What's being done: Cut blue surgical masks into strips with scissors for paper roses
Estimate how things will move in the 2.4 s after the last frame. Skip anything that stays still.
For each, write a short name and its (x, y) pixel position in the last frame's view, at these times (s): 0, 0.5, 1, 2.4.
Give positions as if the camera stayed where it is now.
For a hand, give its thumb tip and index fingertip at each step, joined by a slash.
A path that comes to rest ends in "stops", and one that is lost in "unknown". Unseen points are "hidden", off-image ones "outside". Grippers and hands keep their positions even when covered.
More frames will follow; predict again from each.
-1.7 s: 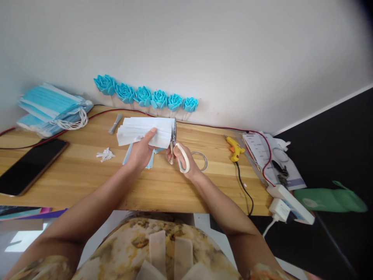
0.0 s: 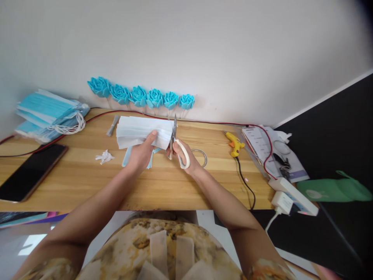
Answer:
pleated pale blue surgical mask: (145, 132) (149, 134) (150, 134) (126, 118)
left hand: (157, 130)/(156, 133) (161, 135)/(160, 136) (163, 136)/(164, 142) (133, 115)/(129, 108)
right hand: (173, 141)/(169, 149) (176, 140)/(173, 149) (177, 138)/(174, 150) (186, 153)/(169, 143)

